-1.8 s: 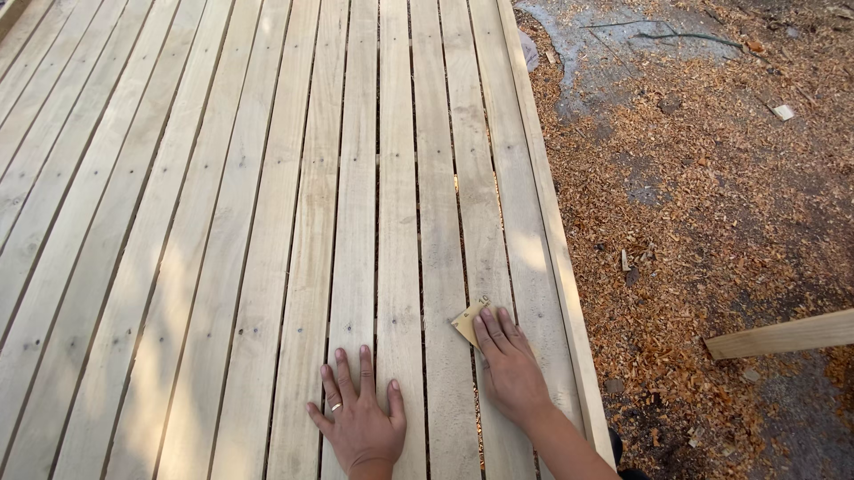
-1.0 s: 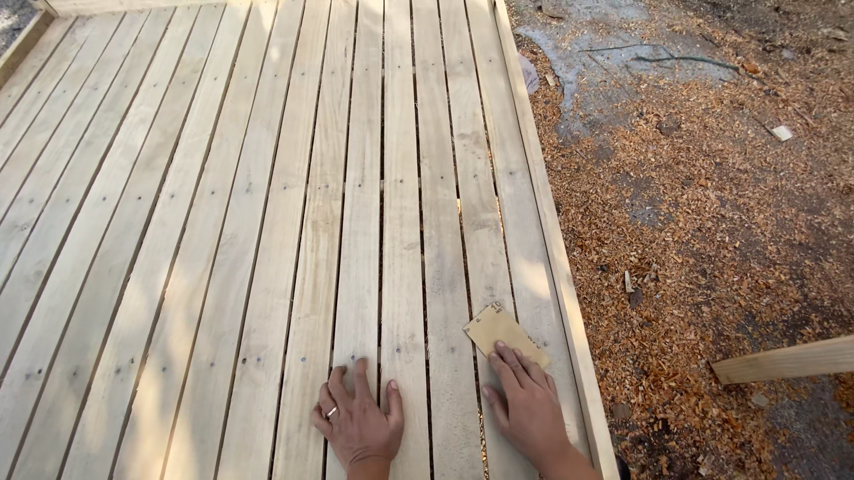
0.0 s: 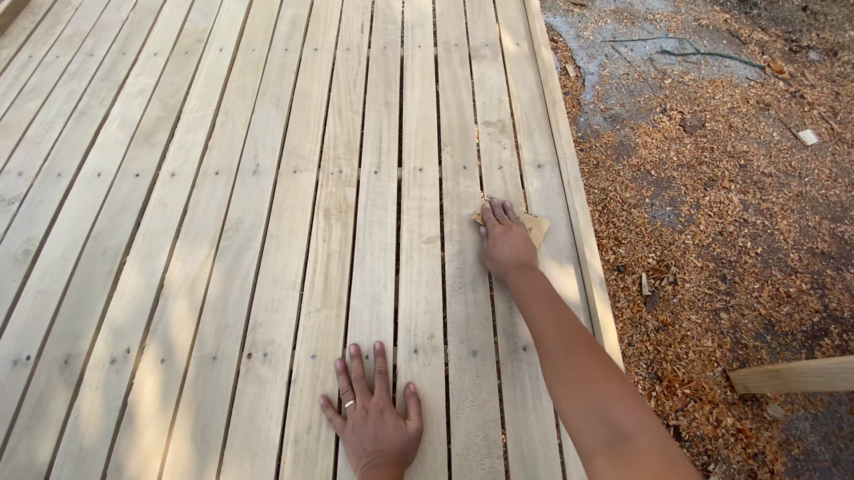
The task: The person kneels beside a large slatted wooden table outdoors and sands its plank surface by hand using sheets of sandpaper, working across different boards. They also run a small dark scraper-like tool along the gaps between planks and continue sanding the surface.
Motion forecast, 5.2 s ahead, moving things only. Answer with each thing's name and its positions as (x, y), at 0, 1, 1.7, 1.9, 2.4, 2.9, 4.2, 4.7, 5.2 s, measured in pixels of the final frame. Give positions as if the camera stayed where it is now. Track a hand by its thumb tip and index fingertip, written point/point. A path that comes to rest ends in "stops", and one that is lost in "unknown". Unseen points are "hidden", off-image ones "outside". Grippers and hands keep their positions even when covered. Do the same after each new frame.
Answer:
tan sandpaper sheet: (512, 225) (554, 393) (548, 382) (544, 378) (515, 255) (530, 284) (497, 388) (476, 223) outside
right hand: (484, 229)/(486, 204) (529, 386)/(519, 350) (519, 391)/(513, 355) (522, 382)/(510, 348) (495, 275)/(492, 245) (502, 293)/(502, 263) (467, 404)/(461, 368) (449, 233)/(446, 210) outside

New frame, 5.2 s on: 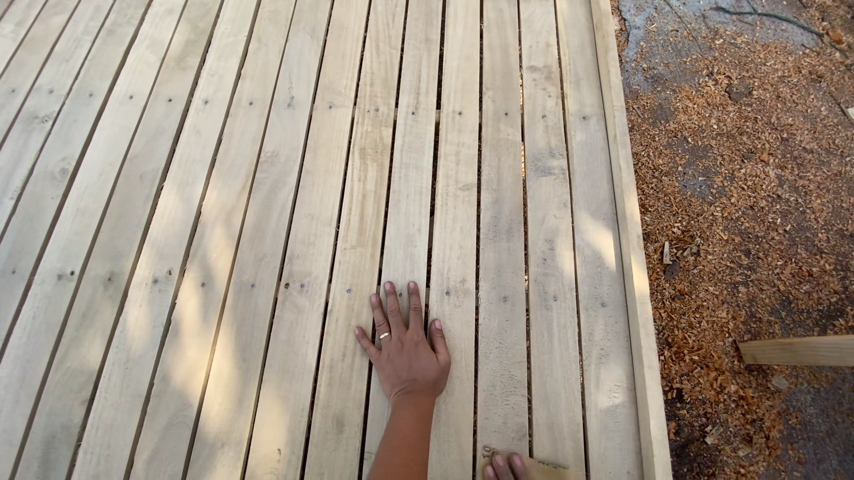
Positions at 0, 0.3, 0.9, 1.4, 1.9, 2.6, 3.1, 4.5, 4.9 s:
tan sandpaper sheet: (528, 468) (511, 214) (508, 373) (451, 447) (431, 446) outside hidden hidden hidden
black sandpaper sheet with tan back: hidden hidden hidden outside outside (392, 393) (434, 269) (449, 225) (454, 213)
left hand: (432, 321)/(409, 282) (433, 323)/(409, 285) (430, 310)/(411, 274) outside outside (394, 376)/(387, 366) (435, 263)/(431, 272) (447, 246)/(439, 252) (449, 228)/(442, 231)
right hand: (481, 446)/(480, 425) (485, 221)/(482, 195) (481, 390)/(475, 354) outside/(428, 449) outside/(412, 456) (480, 371)/(481, 339) (479, 309)/(505, 271) (470, 329)/(498, 286) (472, 331)/(501, 287)

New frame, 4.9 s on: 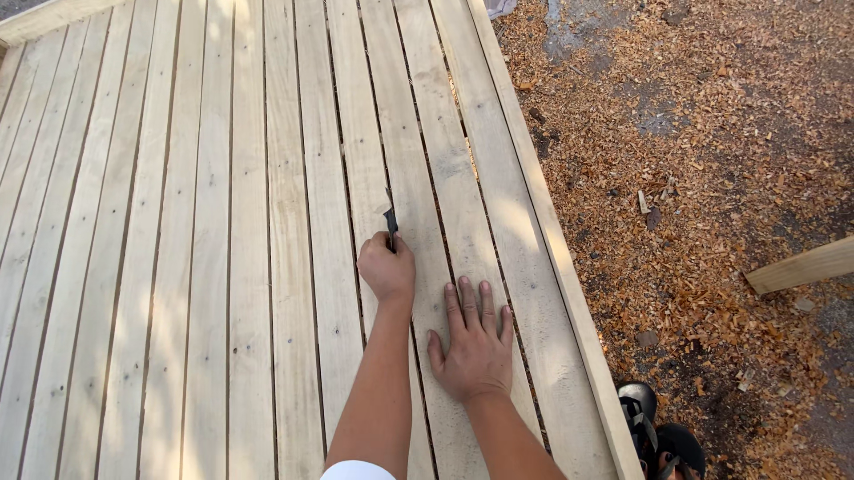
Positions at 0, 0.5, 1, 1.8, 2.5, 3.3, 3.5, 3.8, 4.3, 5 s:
black sandpaper sheet with tan back: (391, 224) (395, 229) (405, 251) (402, 217) (407, 263) (384, 277) (395, 282) (410, 294) (407, 281) (405, 297)
left hand: (396, 240)/(392, 244) (401, 246)/(397, 255) (404, 260)/(401, 262) (400, 229)/(395, 233) (409, 275)/(404, 283) (407, 293)/(398, 297) (409, 295)/(399, 306) (418, 299)/(415, 308) (412, 297)/(409, 297) (410, 293)/(407, 298)

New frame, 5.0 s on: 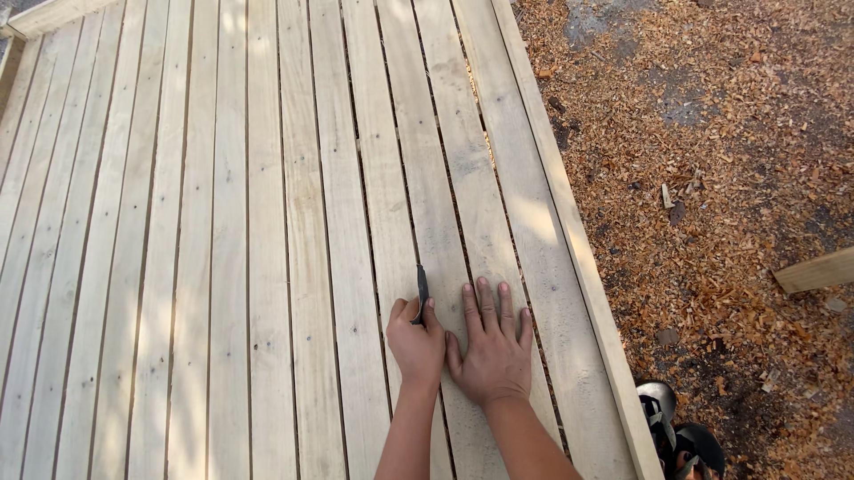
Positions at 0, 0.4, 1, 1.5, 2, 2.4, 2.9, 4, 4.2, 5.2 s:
black sandpaper sheet with tan back: (422, 292) (423, 287) (430, 295) (425, 267) (407, 294) (393, 310) (406, 301) (416, 271) (438, 291) (409, 267)
left hand: (426, 288)/(423, 292) (429, 299)/(426, 306) (431, 300)/(428, 297) (425, 283)/(419, 285) (427, 300)/(422, 301) (418, 313)/(418, 314) (415, 312)/(412, 320) (422, 287)/(415, 300) (421, 295)/(418, 291) (423, 293)/(414, 302)

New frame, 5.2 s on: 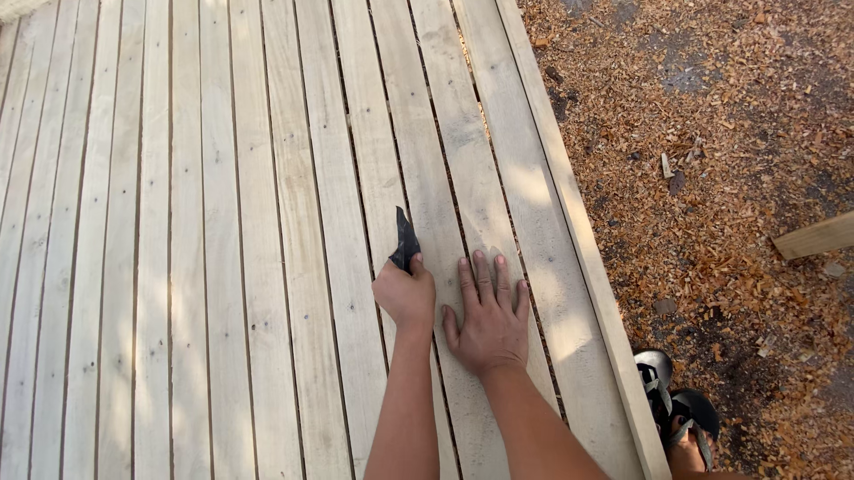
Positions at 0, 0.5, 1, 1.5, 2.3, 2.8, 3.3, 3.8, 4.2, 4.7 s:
black sandpaper sheet with tan back: (404, 241) (411, 258) (415, 255) (417, 231) (442, 226) (437, 225) (430, 224) (438, 239) (436, 223) (439, 217)
left hand: (419, 267)/(410, 276) (421, 272)/(413, 278) (422, 269)/(417, 269) (421, 259)/(416, 266) (460, 241)/(454, 246) (453, 237)/(448, 247) (448, 237)/(441, 252) (448, 242)/(439, 242) (449, 241)/(442, 245) (447, 238)/(439, 236)
right hand: (449, 307)/(465, 257) (450, 307)/(466, 255) (450, 304)/(466, 254) (452, 304)/(469, 255) (495, 276)/(513, 227) (489, 281)/(507, 231) stops

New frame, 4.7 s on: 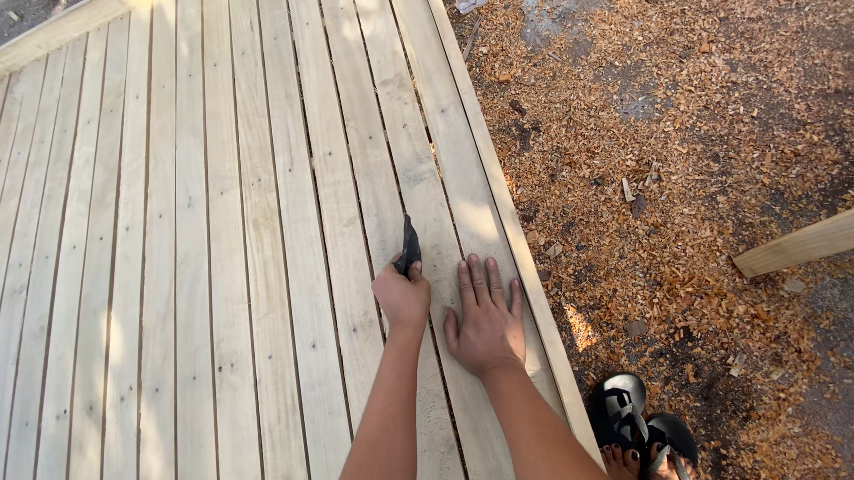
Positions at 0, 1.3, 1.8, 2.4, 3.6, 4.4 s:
black sandpaper sheet with tan back: (408, 247) (400, 219) (407, 239) (386, 351) outside outside
left hand: (415, 267)/(408, 265) (406, 237)/(397, 242) (411, 261)/(401, 269) (432, 350)/(427, 346) (328, 380)/(293, 360) (332, 370)/(296, 350)
right hand: (451, 312)/(466, 262) (451, 314)/(465, 265) (450, 311)/(464, 263) (453, 301)/(466, 252) (467, 286)/(487, 235) outside/(449, 445)

